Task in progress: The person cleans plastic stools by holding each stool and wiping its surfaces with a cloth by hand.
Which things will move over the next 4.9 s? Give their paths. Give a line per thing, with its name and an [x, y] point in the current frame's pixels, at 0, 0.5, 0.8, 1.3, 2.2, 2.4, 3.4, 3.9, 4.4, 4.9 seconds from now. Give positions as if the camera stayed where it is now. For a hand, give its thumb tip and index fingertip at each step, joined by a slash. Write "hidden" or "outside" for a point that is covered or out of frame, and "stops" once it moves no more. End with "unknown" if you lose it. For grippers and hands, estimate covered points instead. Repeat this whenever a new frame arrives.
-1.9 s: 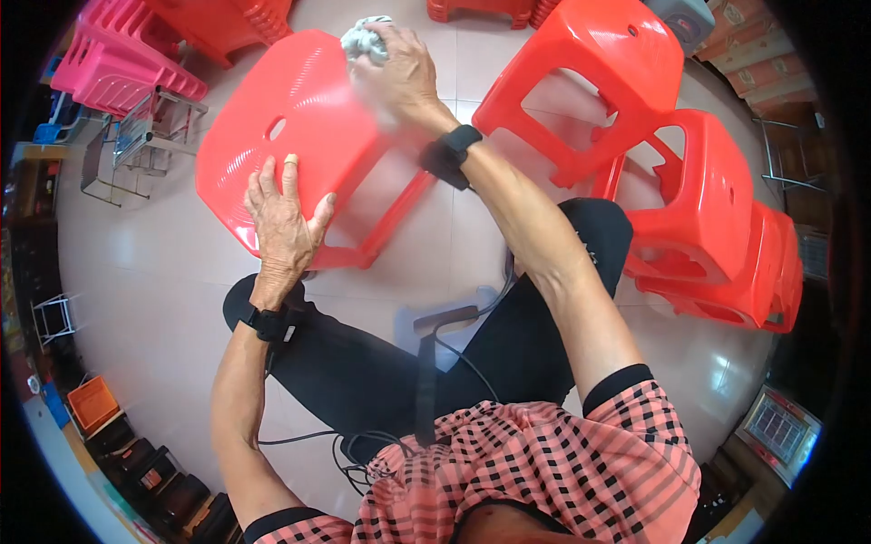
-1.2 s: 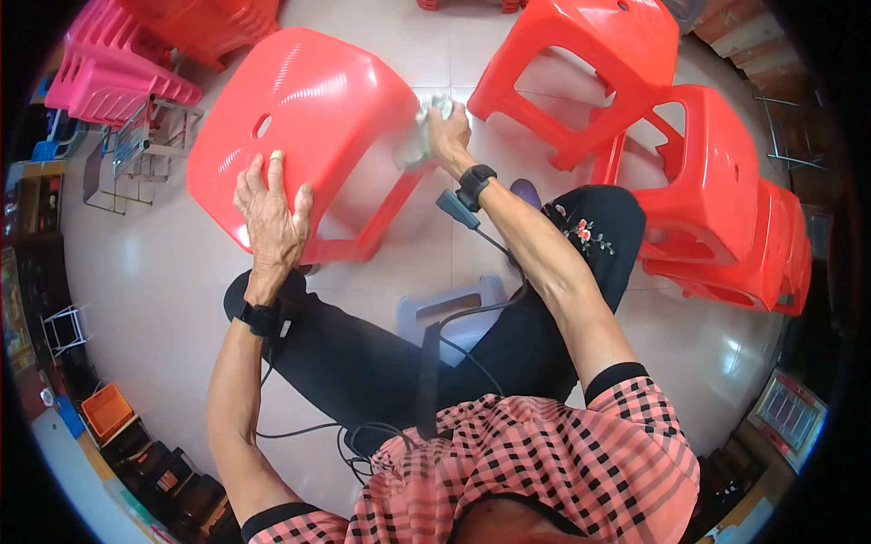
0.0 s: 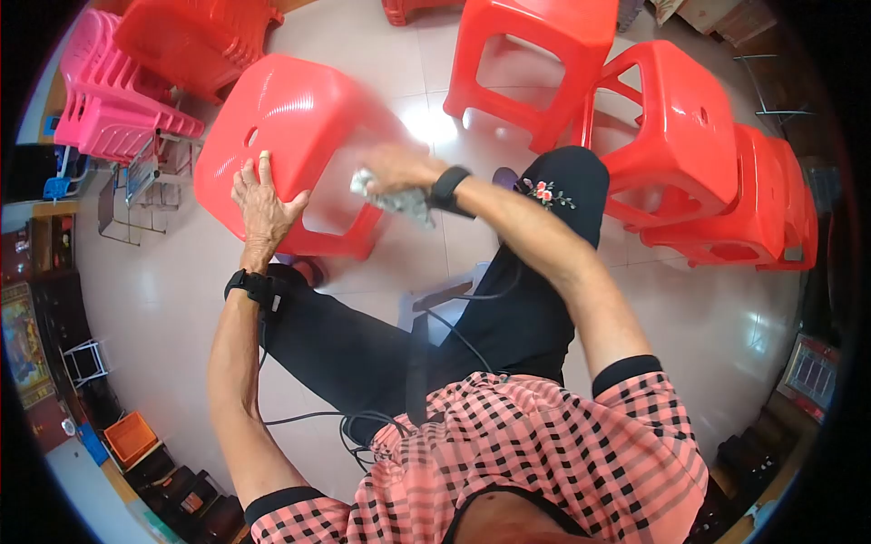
white cleaning cloth: [395, 199] [463, 155] [473, 142] [511, 119] [622, 83] [637, 80] [552, 140] [555, 46] [412, 61] [535, 26]
red plastic stool: [531, 61] [531, 61] [531, 61] [531, 61] [545, 33] [522, 41] [503, 101] [503, 110] [509, 107] [500, 106]
left hand: [304, 193]/[264, 151] [286, 193]/[254, 151] [269, 198]/[240, 160] [285, 155]/[256, 118] [537, 32]/[534, 47] [510, 52]/[509, 67] [517, 163]/[512, 128] [488, 141]/[480, 104] stops
right hand: [373, 187]/[370, 168] [450, 127]/[454, 107] [466, 116]/[469, 95] [525, 92]/[529, 82] [643, 79]/[649, 79] [637, 82]/[652, 77] [556, 172]/[557, 138] [562, 43]/[558, 24] [432, 84]/[411, 72] [543, 31]/[532, 7]

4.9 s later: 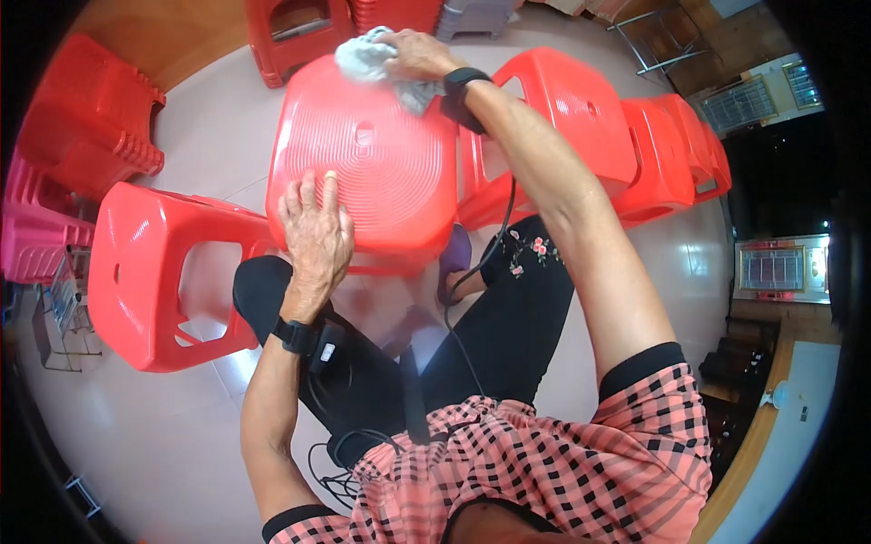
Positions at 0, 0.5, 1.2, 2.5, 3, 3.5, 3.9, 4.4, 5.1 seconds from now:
white cleaning cloth: [378, 63] [423, 145] [411, 88] [368, 252] [300, 276] [489, 243] [432, 244] [453, 191] [431, 155]
red plastic stool: [363, 156] [368, 172] [364, 174] [382, 179] [380, 174] [390, 164] [386, 155] stops
left hand: [340, 209]/[327, 173] [340, 209]/[328, 176] [298, 210]/[262, 194] [316, 193]/[304, 161] [313, 198]/[304, 164] [352, 188]/[341, 157] stops
right hand: [387, 65]/[372, 42] [431, 174]/[426, 141] [408, 86]/[411, 59] [384, 283]/[370, 274] [333, 301]/[325, 292] [505, 250]/[508, 218] [442, 238]/[445, 205] [468, 175]/[475, 156] [423, 162]/[426, 148]

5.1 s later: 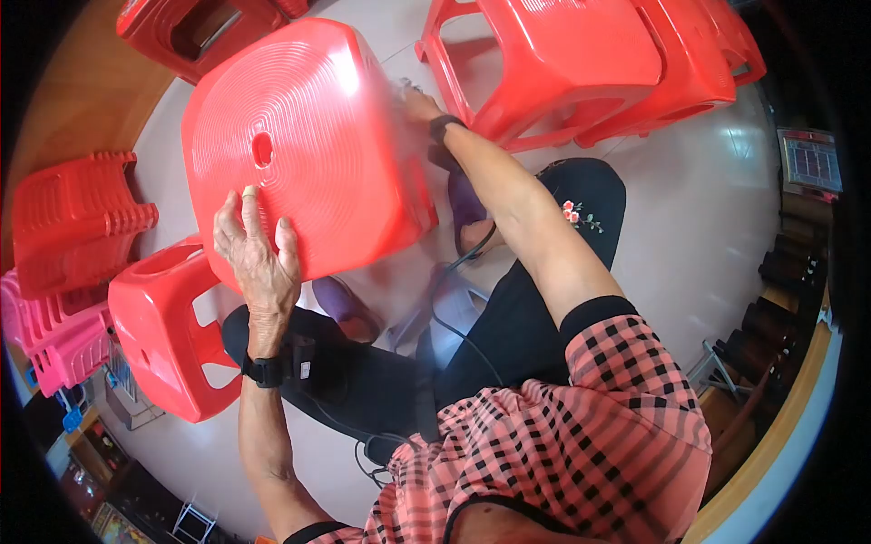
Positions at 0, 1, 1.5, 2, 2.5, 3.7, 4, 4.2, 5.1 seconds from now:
white cleaning cloth: [407, 95] [422, 259] [411, 254] [464, 203] [454, 212] [467, 196] [490, 184] [493, 165] [444, 156]
red plastic stool: [302, 152] [303, 140] [304, 133] [301, 134] [256, 131] [229, 133] stops
red plastic stool: [542, 65] [542, 65] [542, 65] [542, 65] [542, 65] [542, 65] [535, 42] [514, 45] [417, 110]
right hand: [399, 107]/[399, 88] [413, 238]/[407, 247] [425, 214]/[409, 204] [470, 171]/[462, 175] [458, 181]/[457, 185] [462, 181]/[463, 184] [476, 176]/[475, 177] [474, 176]/[482, 159] [448, 219]/[425, 164]

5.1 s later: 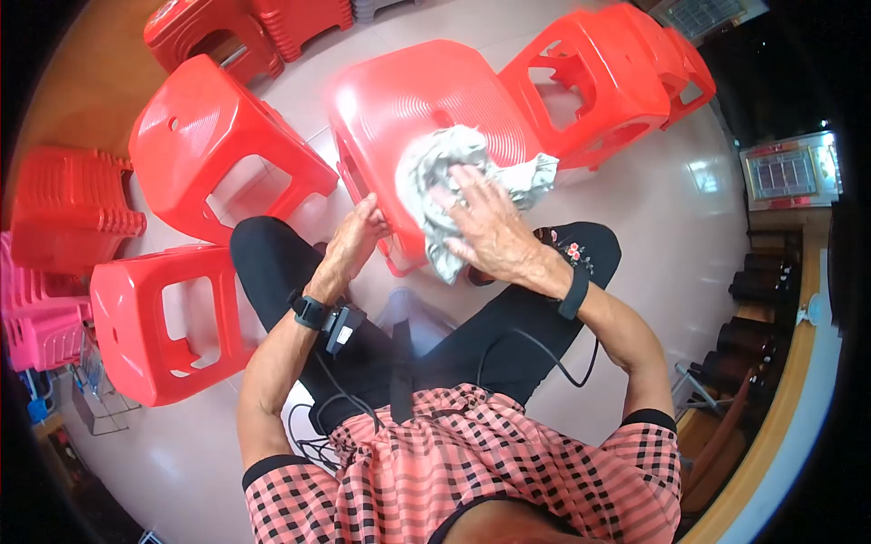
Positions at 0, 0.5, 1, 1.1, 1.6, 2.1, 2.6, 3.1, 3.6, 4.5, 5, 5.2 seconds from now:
white cleaning cloth: [452, 184] [354, 129] [422, 47] [449, 57] [451, 151] [415, 69] [495, 106] [547, 171] [531, 217] [385, 248] [377, 196] [394, 201]
red plastic stool: [429, 143] [416, 141] [422, 146] [427, 147] [436, 138] [429, 148] [435, 150] [439, 153] [433, 155] [421, 144] [404, 135] [404, 135]
left hand: [368, 196]/[392, 199] [370, 202]/[389, 204] [383, 206]/[394, 191] [383, 205]/[394, 192] [379, 204]/[394, 192] [380, 204]/[395, 192] [383, 202]/[397, 197] [382, 200]/[397, 197] [385, 200]/[400, 196] [369, 179]/[395, 186] [362, 193]/[375, 172] [365, 193]/[371, 174]
right hand: [452, 240]/[437, 188] [348, 166]/[329, 146] [421, 57]/[417, 37] [455, 65]/[451, 45] [452, 213]/[432, 173] [395, 95]/[387, 63] [501, 121]/[504, 88] [545, 176]/[539, 171] [516, 214]/[512, 205] [375, 262]/[379, 255] [385, 207]/[385, 201] [442, 149]/[435, 143]

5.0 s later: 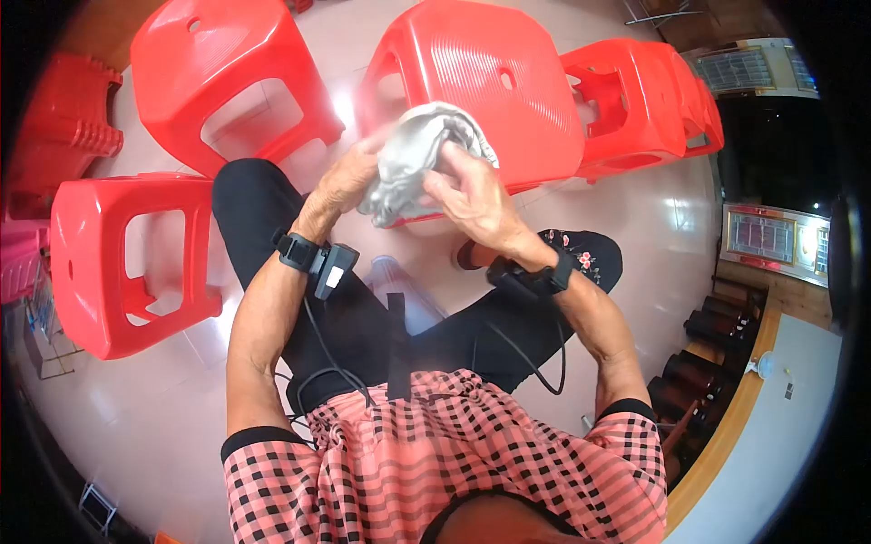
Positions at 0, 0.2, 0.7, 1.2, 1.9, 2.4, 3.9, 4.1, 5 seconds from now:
white cleaning cloth: [419, 155] [425, 166] [427, 96] [384, 12] [356, 130] [366, 183] [427, 210] [416, 228] [555, 113]
red plastic stool: [470, 102] [470, 102] [469, 96] [464, 89] [461, 103] [490, 124] [491, 114] [510, 119] [499, 106]
left hand: [401, 148]/[413, 130] [398, 149]/[405, 132] [415, 130]/[404, 94] [374, 29]/[376, 16] [358, 134]/[359, 135] [363, 193]/[360, 195] [476, 113]/[494, 90] [492, 124]/[512, 99] [478, 113]/[497, 87]
right hand: [435, 168]/[432, 163] [502, 126]/[495, 118] [503, 127]/[501, 121] [500, 133]/[495, 124] [495, 134]/[492, 128] [501, 131]/[498, 127] [428, 195]/[452, 185] [413, 217]/[441, 197] [555, 115]/[563, 101]

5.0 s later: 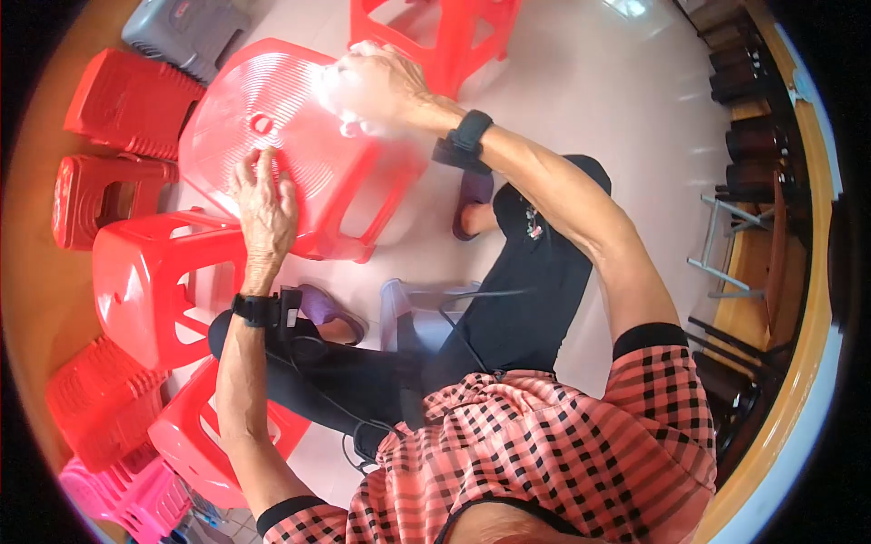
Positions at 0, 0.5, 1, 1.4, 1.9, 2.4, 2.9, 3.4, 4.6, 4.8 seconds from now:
white cleaning cloth: [346, 90] [289, 169] [291, 64] [207, 101] [231, 231] [224, 71] [295, 73] [269, 197] [424, 101] [408, 105]
red plastic stool: [297, 147] [286, 155] [288, 157] [288, 165] [290, 148] [288, 160] [295, 159] [307, 142] [296, 149] [285, 136]
left hand: [282, 179]/[271, 146] [257, 183]/[233, 157] [246, 215]/[266, 195] [257, 211]/[281, 194] [254, 208]/[267, 197] [246, 215]/[276, 205] [242, 212]/[278, 193] [246, 212]/[269, 191] [352, 252]/[342, 259] [328, 229]/[335, 255]
right hand: [343, 95]/[345, 69] [294, 204]/[271, 169] [281, 65]/[288, 25] [191, 129]/[187, 90] [251, 239]/[212, 211] [223, 79]/[219, 52] [326, 84]/[314, 48] [302, 253]/[272, 212] [425, 101]/[433, 91] [409, 106]/[422, 83]

